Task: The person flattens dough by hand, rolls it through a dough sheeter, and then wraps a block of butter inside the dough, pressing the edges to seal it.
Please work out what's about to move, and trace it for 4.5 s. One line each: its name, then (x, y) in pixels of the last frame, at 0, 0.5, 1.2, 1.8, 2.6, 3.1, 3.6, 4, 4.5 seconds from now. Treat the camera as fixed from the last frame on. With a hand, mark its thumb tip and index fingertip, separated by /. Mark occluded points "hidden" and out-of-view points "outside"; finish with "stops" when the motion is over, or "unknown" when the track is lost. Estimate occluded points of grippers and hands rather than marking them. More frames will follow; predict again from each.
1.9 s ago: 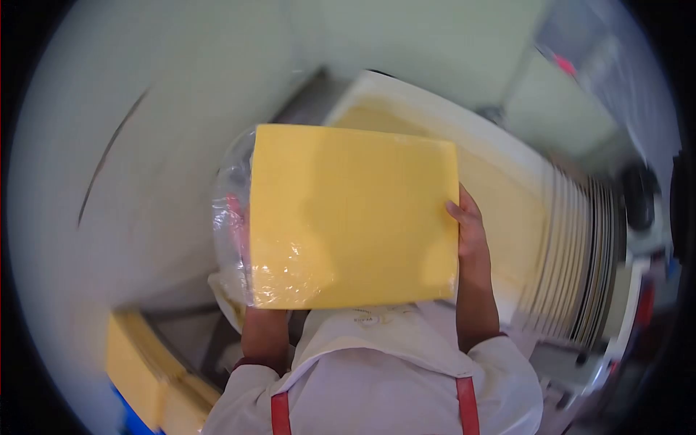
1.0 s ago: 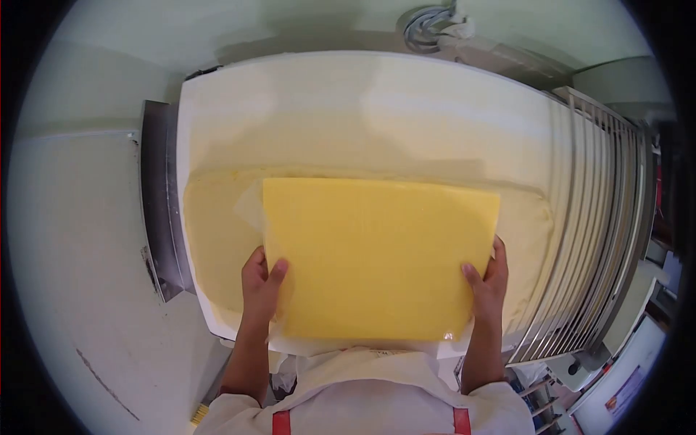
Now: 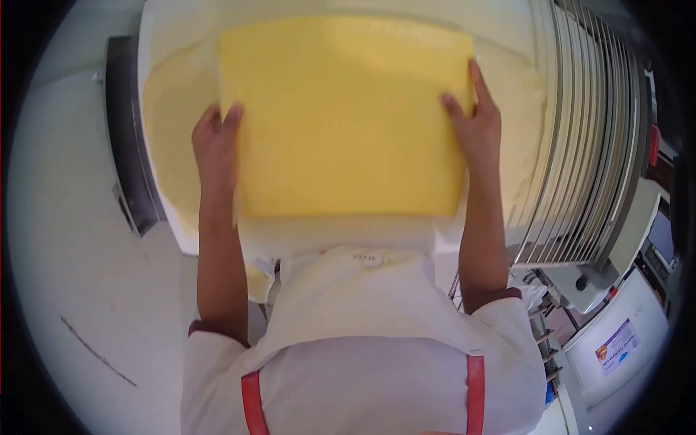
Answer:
yellow butter slab: (348, 117) (352, 105) (367, 114) (353, 100) (349, 109) stops
clear plastic wrapper: (343, 117) (349, 102) (374, 119) (365, 105) (321, 110) (305, 120) (316, 113) (353, 110) (353, 110)
green-handled knife: hidden hidden hidden hidden (580, 285) (254, 116) (319, 105) (547, 119) (486, 87)
left hand: (242, 108)/(242, 103) (237, 109)/(239, 111) (474, 113)/(481, 77) (343, 141)/(319, 107) (203, 164)/(206, 166) (191, 122)/(195, 133) (184, 121)/(186, 122) (274, 100)/(256, 75) (482, 91)/(479, 49)
right hand: (443, 98)/(470, 65) (447, 99)/(484, 73) (498, 221)/(502, 218) (520, 192)/(524, 191) (574, 285)/(574, 280) (260, 134)/(230, 124) (335, 124)/(308, 108) (559, 145)/(556, 122) (501, 108)/(500, 80)

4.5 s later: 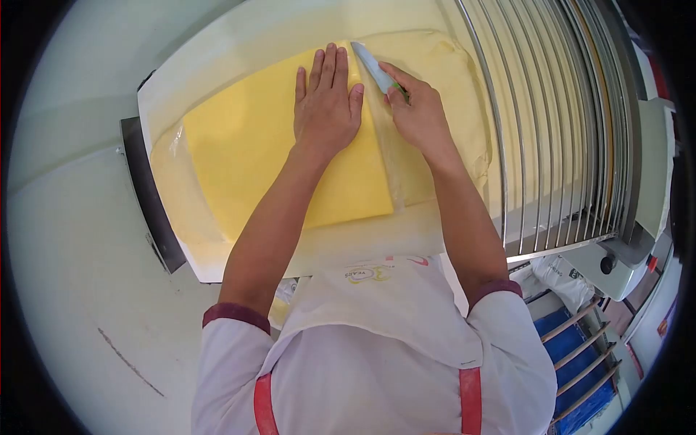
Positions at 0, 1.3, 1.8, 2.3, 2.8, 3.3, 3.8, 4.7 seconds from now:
yellow butter slab: (283, 141) (283, 141) (283, 141) (283, 141) (283, 141) (283, 141) (283, 141) (315, 112)
clear plastic wrapper: (277, 141) (276, 150) (276, 152) (243, 194) (251, 216) (223, 171) (268, 134) (316, 111)
green-handled knife: (383, 78) (358, 12) (351, 17) stops
left hand: (360, 85)/(341, 50) (195, 200)/(179, 201) (191, 196)/(188, 195) (194, 277)/(184, 262) (212, 273)/(198, 262) (141, 120)/(141, 116) (148, 110)/(162, 107) unknown
right hand: (392, 91)/(384, 65) (375, 24)/(359, 9) (324, 156)/(310, 102) (320, 176)/(308, 136) (332, 306)/(323, 292) (268, 130)/(259, 107) outside (401, 187)/(416, 166)

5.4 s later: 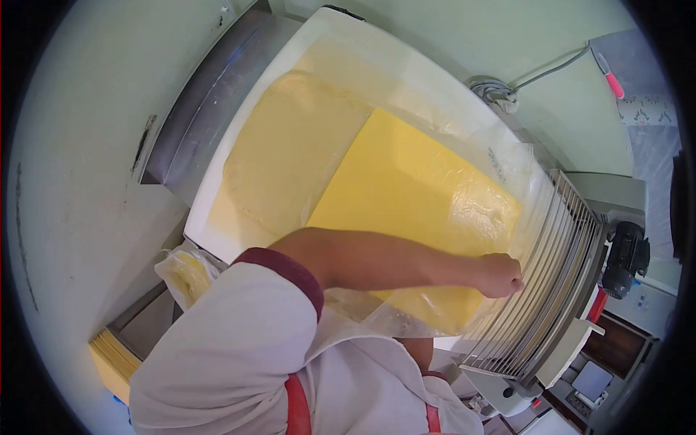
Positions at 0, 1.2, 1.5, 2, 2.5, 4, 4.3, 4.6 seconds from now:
yellow butter slab: (419, 217) (401, 209) (416, 224) (413, 212) stops
clear plastic wrapper: (424, 217) (399, 237) (424, 250) (446, 244) (451, 246) (142, 190) (130, 312) (177, 309)
left hand: (523, 287)/(506, 288) (401, 167)/(406, 136) (396, 167)/(402, 136) (454, 292)/(474, 287) (496, 252)/(503, 246) (49, 130)/(66, 111) (98, 253)/(104, 239) (179, 325)/(178, 318)
right hand: (449, 339)/(446, 336) (404, 238)/(403, 235) (498, 243)/(489, 226) (460, 308)/(466, 309) (464, 312)/(464, 316) (77, 318)/(76, 312) (55, 319)/(55, 310) (111, 283)/(116, 280)

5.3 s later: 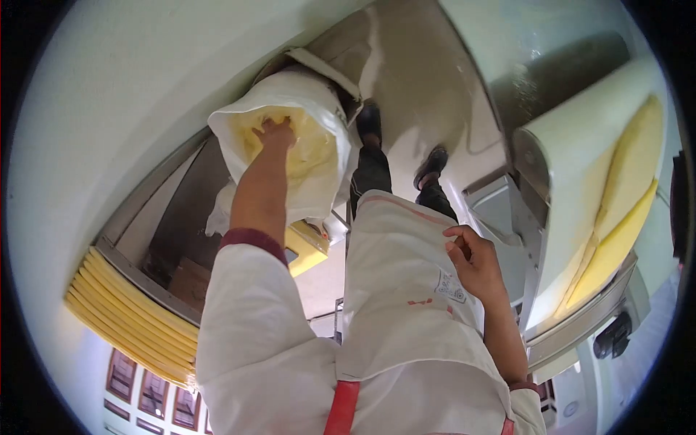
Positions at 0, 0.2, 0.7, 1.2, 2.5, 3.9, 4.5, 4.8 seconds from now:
pale dough sheet: (620, 207) (620, 207) (620, 207) (578, 253) (588, 233) (582, 226) stops
left hand: (290, 137)/(287, 116) (295, 153)/(295, 129) unknown
right hand: (448, 247)/(449, 238) (514, 297)/(515, 282) (556, 315)/(554, 322) (566, 316)/(563, 312) (641, 258)/(642, 250) (641, 239)/(639, 229) (636, 243)/(632, 238) (631, 250)/(627, 248)

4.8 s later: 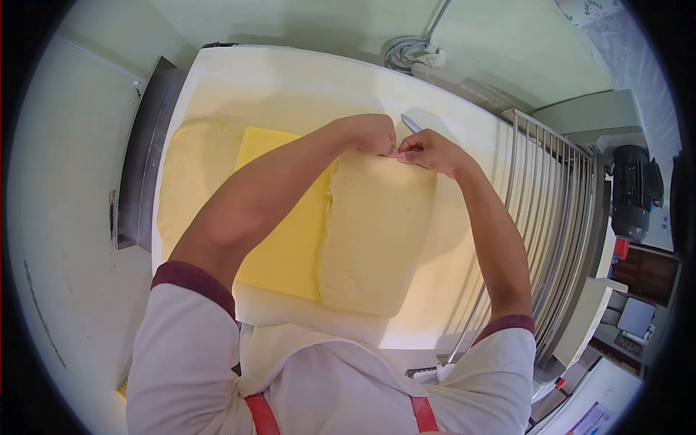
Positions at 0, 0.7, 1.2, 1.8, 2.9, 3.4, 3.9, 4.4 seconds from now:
pale dough sheet: (334, 226) (335, 226) (332, 226) (329, 239) (326, 242) (320, 244) (325, 244) (327, 242)
left hand: (392, 156)/(384, 156) (415, 164)/(408, 162) (416, 159)/(412, 160) (440, 181)/(442, 171) (302, 307)/(307, 312) (294, 304)/(300, 308) (303, 307)/(304, 306) (321, 312)/(322, 307)
right hand: (400, 157)/(400, 162) (417, 163)/(419, 166) (432, 157)/(430, 158) (386, 300)/(397, 286) (302, 298)/(303, 272) (319, 315)/(313, 313) (334, 312)/(327, 314) (350, 307)/(341, 308)

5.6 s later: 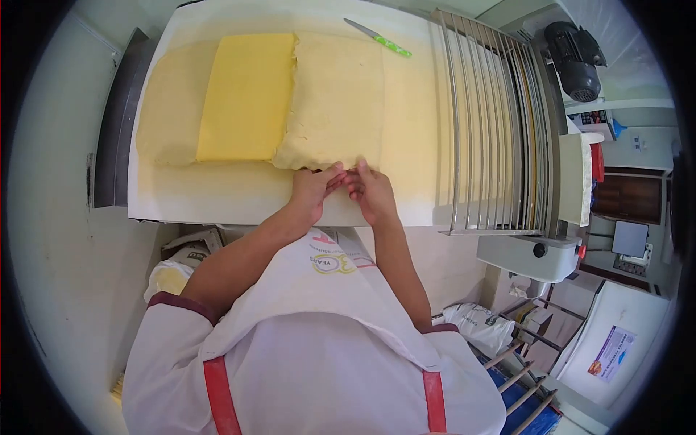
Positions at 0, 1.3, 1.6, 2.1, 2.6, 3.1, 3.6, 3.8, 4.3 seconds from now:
pale dough sheet: (296, 103) (223, 106) (211, 112) (191, 99) (277, 86) (286, 87) (283, 87) (284, 91) (287, 102)
left hand: (339, 164)/(338, 164) (129, 158)/(125, 159) (145, 127)/(143, 134) (131, 121)/(130, 120) (279, 130)/(275, 109) (243, 40)/(247, 27) (284, 26)/(284, 24) (289, 26)/(289, 27) (293, 30)/(287, 36)
right hand: (358, 161)/(352, 170) (327, 35)/(329, 35) (166, 67)/(171, 45) (161, 56)/(161, 49) (327, 23)/(321, 21) (264, 43)/(270, 31) (290, 27)/(295, 25) (294, 27)/(296, 22) (298, 30)/(304, 37)

